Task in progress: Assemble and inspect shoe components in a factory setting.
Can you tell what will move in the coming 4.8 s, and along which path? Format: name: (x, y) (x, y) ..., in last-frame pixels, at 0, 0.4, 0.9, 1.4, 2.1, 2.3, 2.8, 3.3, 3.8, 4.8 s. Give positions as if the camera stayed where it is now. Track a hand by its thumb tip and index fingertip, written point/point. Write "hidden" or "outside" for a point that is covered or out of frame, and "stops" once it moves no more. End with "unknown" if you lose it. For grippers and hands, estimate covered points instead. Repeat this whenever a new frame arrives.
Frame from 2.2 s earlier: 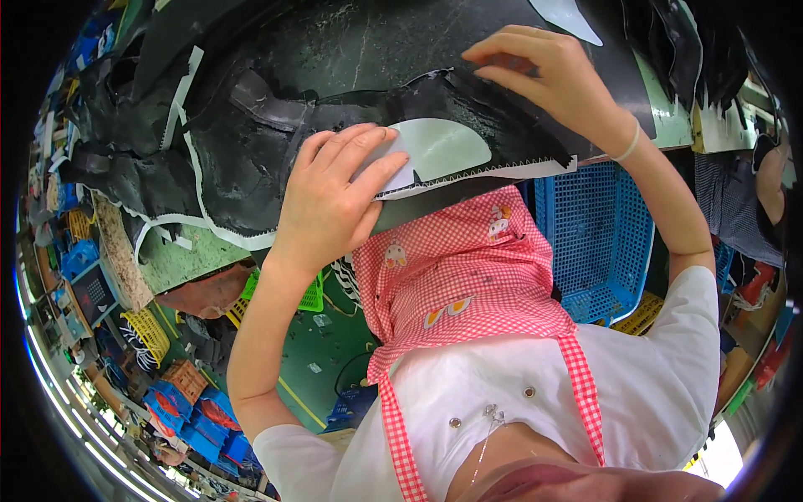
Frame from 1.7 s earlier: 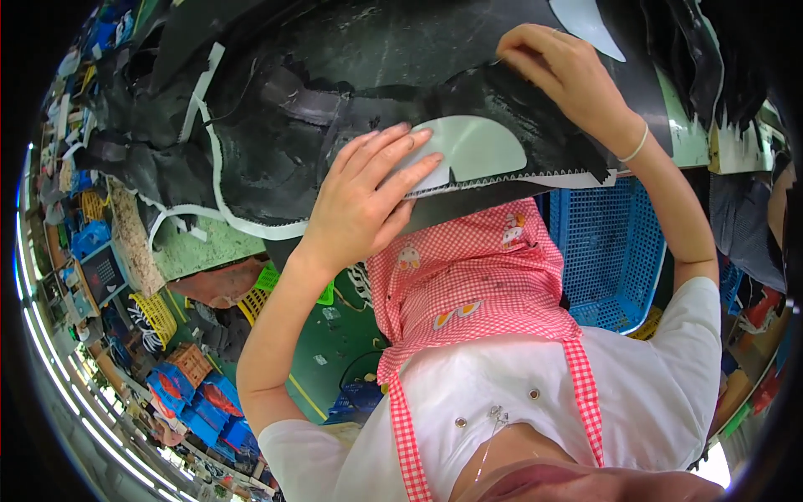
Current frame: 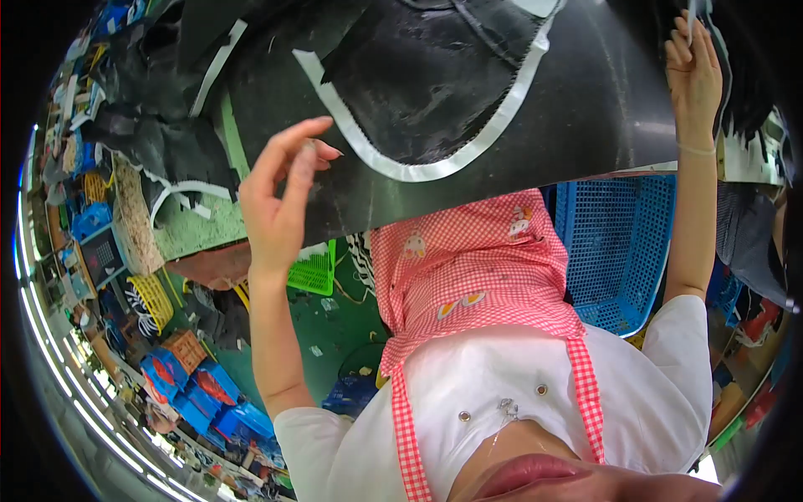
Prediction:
black boot upper with white trim: (433, 69) (433, 69) (452, 23) outside (606, 38) (570, 42) (569, 210) (539, 233) (446, 300) (431, 278)
white crescent toe stiffener: (691, 21) (413, 129) (429, 133) hidden hidden hidden hidden hidden hidden hidden
dark fur boot lining: hidden hidden outside outside outside outside outside (457, 68) (437, 87) outside
left hand: (322, 147)/(331, 122) (357, 115)/(357, 126) (423, 103)/(406, 89) outside outside outside outside (382, 109)/(361, 50) (308, 129)/(308, 112) (351, 181)/(350, 139)
right hand: (690, 37)/(672, 21) (465, 98)/(464, 99) (456, 231)/(443, 158) (600, 61)/(562, 31) (607, 55)/(603, 3) (588, 61)/(580, 17) (518, 171)/(504, 148) (584, 213)/(577, 197) (459, 199)/(458, 173) (407, 140)/(418, 111)

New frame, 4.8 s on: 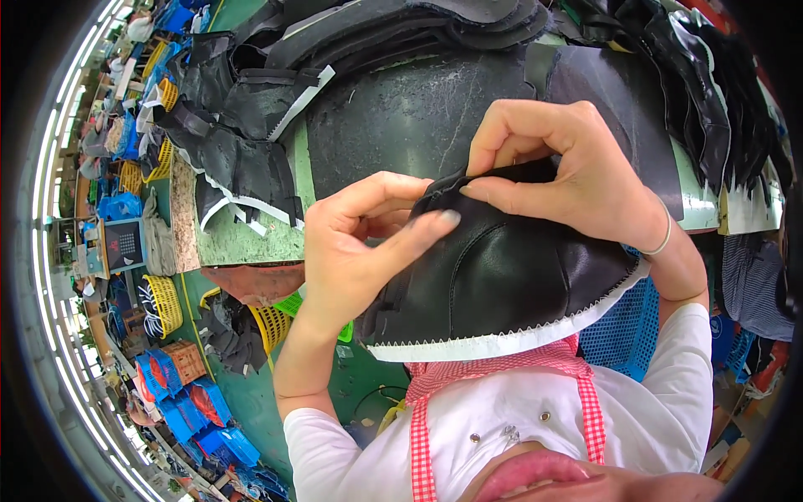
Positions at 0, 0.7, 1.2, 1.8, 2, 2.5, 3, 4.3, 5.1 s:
black boot upper with white trim: (502, 276) (497, 288) (499, 277) (547, 277) (500, 285) (545, 289) (516, 294) (555, 250) (519, 91)
dark fur boot lining: (577, 94) (520, 112) (542, 81) (563, 115) (559, 155) (569, 153) (553, 169) (562, 157) (498, 136)
left hand: (435, 216)/(436, 185) (368, 228)/(349, 216) (479, 234)/(466, 202) (476, 243)/(477, 197) (475, 248)/(465, 226) (523, 241)/(513, 214) (485, 251)/(496, 214) (486, 225)/(525, 190) (385, 199)/(372, 192)
right hand: (481, 192)/(491, 173) (550, 215)/(595, 196) (542, 218)/(575, 196) (562, 223)/(593, 198) (577, 222)/(598, 192) (572, 217)/(605, 193) (606, 198)/(627, 181) (599, 228)/(593, 185) (579, 263)/(570, 233)

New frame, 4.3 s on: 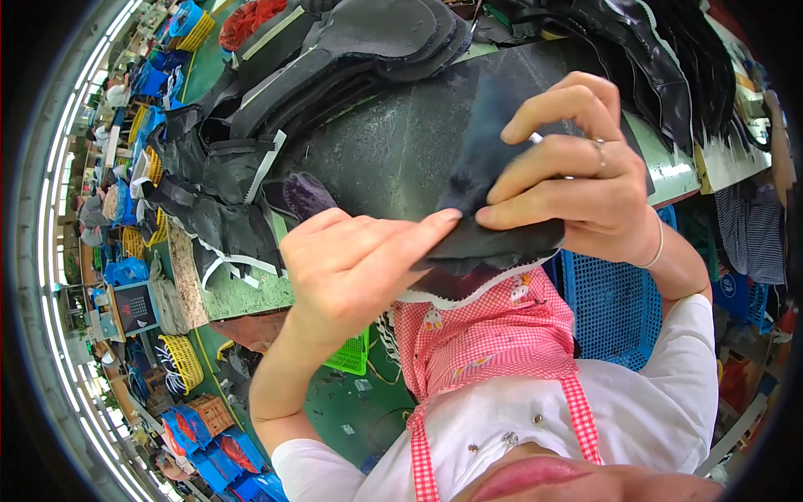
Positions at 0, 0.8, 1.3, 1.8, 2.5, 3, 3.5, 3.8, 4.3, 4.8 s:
black boot upper with white trim: (483, 264) (445, 115) (370, 132) (485, 108) (490, 87) (489, 91) (461, 113) (439, 119) (451, 101) (520, 152)
dark fur boot lining: (470, 176) (437, 162) (454, 177) (455, 157) (471, 140) (455, 141) (451, 167) (455, 169) (438, 158) (514, 106)
left hand: (421, 252)/(440, 216) (353, 239)/(340, 235) (358, 178)/(329, 163) (516, 248)/(502, 197) (481, 214)/(520, 184) (499, 234)/(524, 205) (419, 176)/(422, 147) (444, 207)/(478, 167) (499, 203)/(489, 138) (459, 124)/(453, 126)
right hand: (522, 234)/(499, 196) (538, 266)/(523, 239) (408, 151)/(398, 127) (559, 108)/(567, 138) (559, 114)/(553, 108) (540, 149)/(536, 124) (509, 182)/(489, 131) (494, 116)/(499, 69) (575, 223)/(570, 155) (575, 140)/(578, 127)

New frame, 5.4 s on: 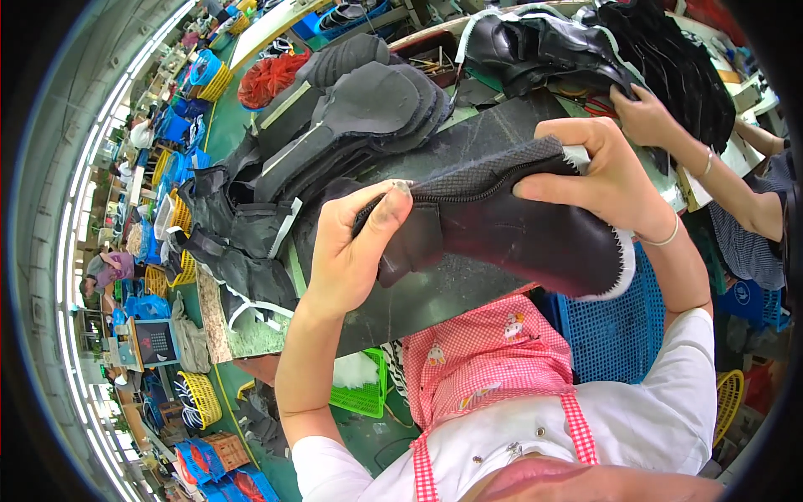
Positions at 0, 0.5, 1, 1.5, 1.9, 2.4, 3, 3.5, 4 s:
black boot upper with white trim: (502, 226) (520, 229) (512, 295) (510, 296) (495, 185) (474, 159) (535, 175) (600, 94) (644, 120)
dark fur boot lining: (483, 169) (460, 138) (457, 157) (452, 118) (496, 149) (530, 177) (554, 199) (601, 168) (655, 130)
left hand: (402, 196)/(414, 195) (447, 194)/(441, 178) (407, 181)/(409, 172) (438, 123)/(426, 152) (449, 183)/(439, 154) (452, 160)/(448, 137) (510, 141)/(515, 167) (592, 111)/(578, 128) (611, 96)/(615, 62)
right hand: (524, 192)/(523, 163) (496, 175)/(491, 98) (502, 207)/(499, 202) (488, 167)/(454, 182) (572, 81)/(540, 92) (491, 168)/(483, 156) (521, 119)/(505, 153) (618, 25)/(590, 27) (611, 97)/(588, 122)

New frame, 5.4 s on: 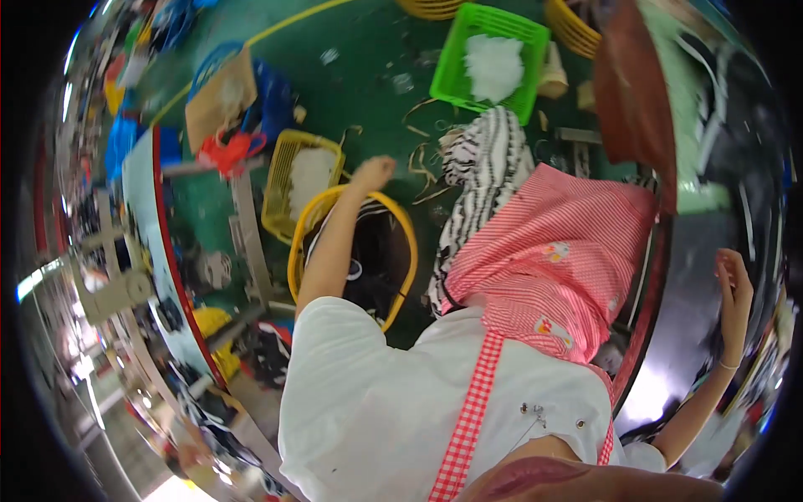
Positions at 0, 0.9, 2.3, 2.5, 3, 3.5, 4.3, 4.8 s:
yellow rectangular plastic basket: (301, 186) (301, 186) (408, 63) (413, 85) (418, 111) (430, 115) (361, 115) (338, 138)
bunch of rounded white stiffeners: (310, 179) (310, 179) (421, 72) (428, 88) (439, 127) (450, 127) (499, 25) (689, 231)
left hand: (395, 170)/(400, 165) (344, 185)/(360, 200) (377, 143)/(380, 135) (365, 178)/(365, 160) (371, 198)/(372, 183) (378, 188)/(367, 163) (354, 159)/(349, 159) (416, 141)/(420, 139)
right hand: (723, 269)/(723, 255) (485, 114)/(485, 117) (424, 47)/(415, 40) (437, 63)/(429, 55) (449, 113)/(447, 91) (451, 107)/(455, 94) (569, 24)/(565, 23) (732, 300)/(735, 289)

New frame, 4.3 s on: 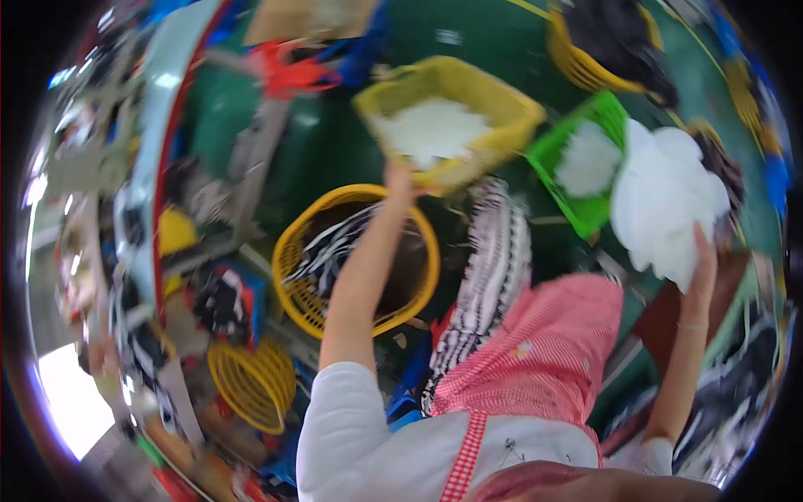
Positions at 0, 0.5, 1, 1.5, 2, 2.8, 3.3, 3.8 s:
yellow rectangular plastic basket: (448, 123) (403, 123) stops
bunch of rounded white stiffeners: (665, 201) (652, 451) hidden hidden hidden hidden hidden hidden
bunch of pointed white stiffeners: (587, 159) (587, 159) (587, 159) (587, 159) (587, 159) (579, 173) (613, 183) (635, 170)
left hand: (417, 166)/(409, 159) (481, 181)/(483, 179) (523, 178)/(527, 178) (484, 190)/(489, 190) (548, 174)/(552, 174) (558, 167)/(555, 159) (571, 187)/(566, 172) (601, 176)/(597, 180)
right hand: (699, 230)/(692, 216) (645, 481)/(651, 472) outside (583, 310)/(588, 299) (599, 187)/(606, 195) (567, 171)/(585, 154) (622, 174)/(621, 171) (660, 204)/(658, 202)

